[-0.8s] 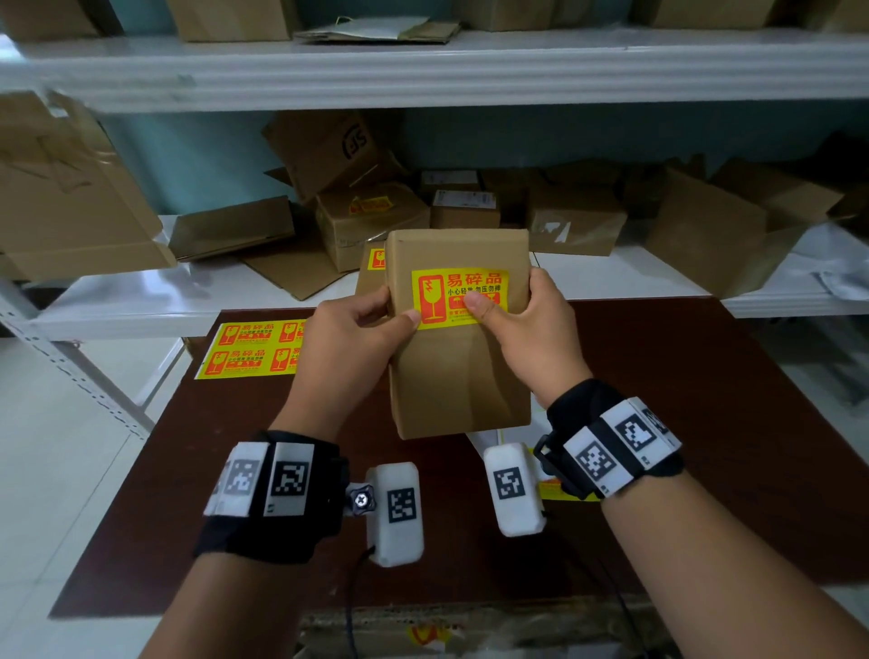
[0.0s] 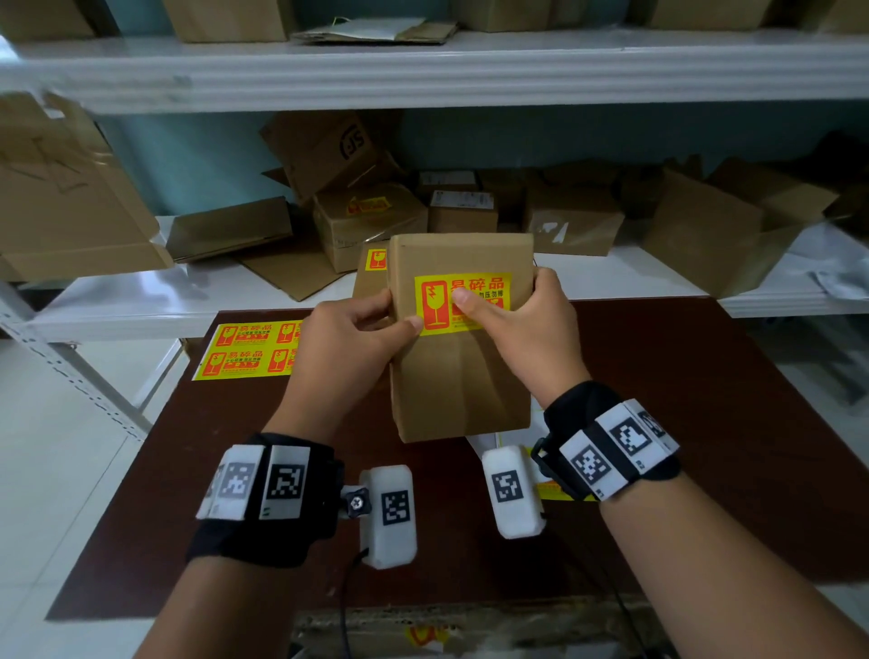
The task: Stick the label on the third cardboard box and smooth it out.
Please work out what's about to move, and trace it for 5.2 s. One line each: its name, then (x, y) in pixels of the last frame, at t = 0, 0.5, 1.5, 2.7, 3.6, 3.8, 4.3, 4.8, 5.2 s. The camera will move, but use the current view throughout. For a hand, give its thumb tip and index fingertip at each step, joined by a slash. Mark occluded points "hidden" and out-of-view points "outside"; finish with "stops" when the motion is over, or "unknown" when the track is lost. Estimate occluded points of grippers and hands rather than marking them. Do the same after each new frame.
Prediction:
cardboard box with yellow fragile label: (462, 337) (457, 346) (457, 350) (423, 358) (439, 351) (441, 350) (438, 348) (435, 342) (431, 345)
left hand: (417, 317)/(406, 289) (409, 324)/(404, 302) (413, 329)/(399, 299) (373, 287)/(377, 333) (411, 305)/(398, 304) (383, 299)/(382, 336) (416, 325)/(398, 305) (396, 302)/(394, 289) (385, 323)/(389, 296)
right hand: (460, 285)/(498, 278) (494, 287)/(503, 322) (491, 275)/(497, 312) (471, 295)/(482, 286) (465, 302)/(481, 286) (481, 294)/(484, 291) (447, 323)/(491, 269) (479, 303)/(491, 275) (477, 308)/(486, 279)

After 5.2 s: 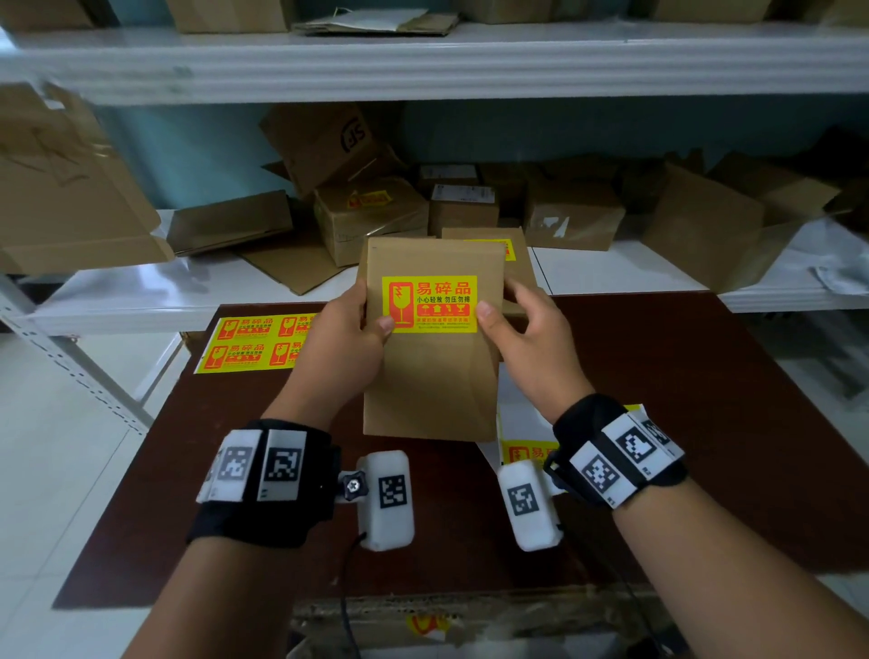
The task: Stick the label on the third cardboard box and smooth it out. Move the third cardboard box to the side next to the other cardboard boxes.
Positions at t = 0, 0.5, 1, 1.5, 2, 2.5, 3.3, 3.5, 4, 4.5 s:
cardboard box with yellow fragile label: (433, 338) (442, 348) (435, 349) (449, 347) (446, 336) (447, 333) (526, 255) (601, 237) (625, 292) (591, 301)
left hand: (387, 316)/(391, 289) (403, 322)/(400, 297) (406, 290)/(384, 294) (426, 290)/(387, 293) (429, 293)/(391, 271) (371, 290)/(387, 270) (489, 263)/(438, 212) (526, 223)/(498, 196) (377, 302)/(372, 272) (378, 315)/(379, 278)
right hand: (479, 301)/(488, 273) (466, 314)/(480, 293) (452, 304)/(490, 289) (475, 286)/(499, 289) (482, 282)/(497, 270) (470, 290)/(493, 262) (555, 282)/(588, 225) (640, 247)/(671, 211) (650, 266)/(645, 280) (617, 283)/(614, 299)

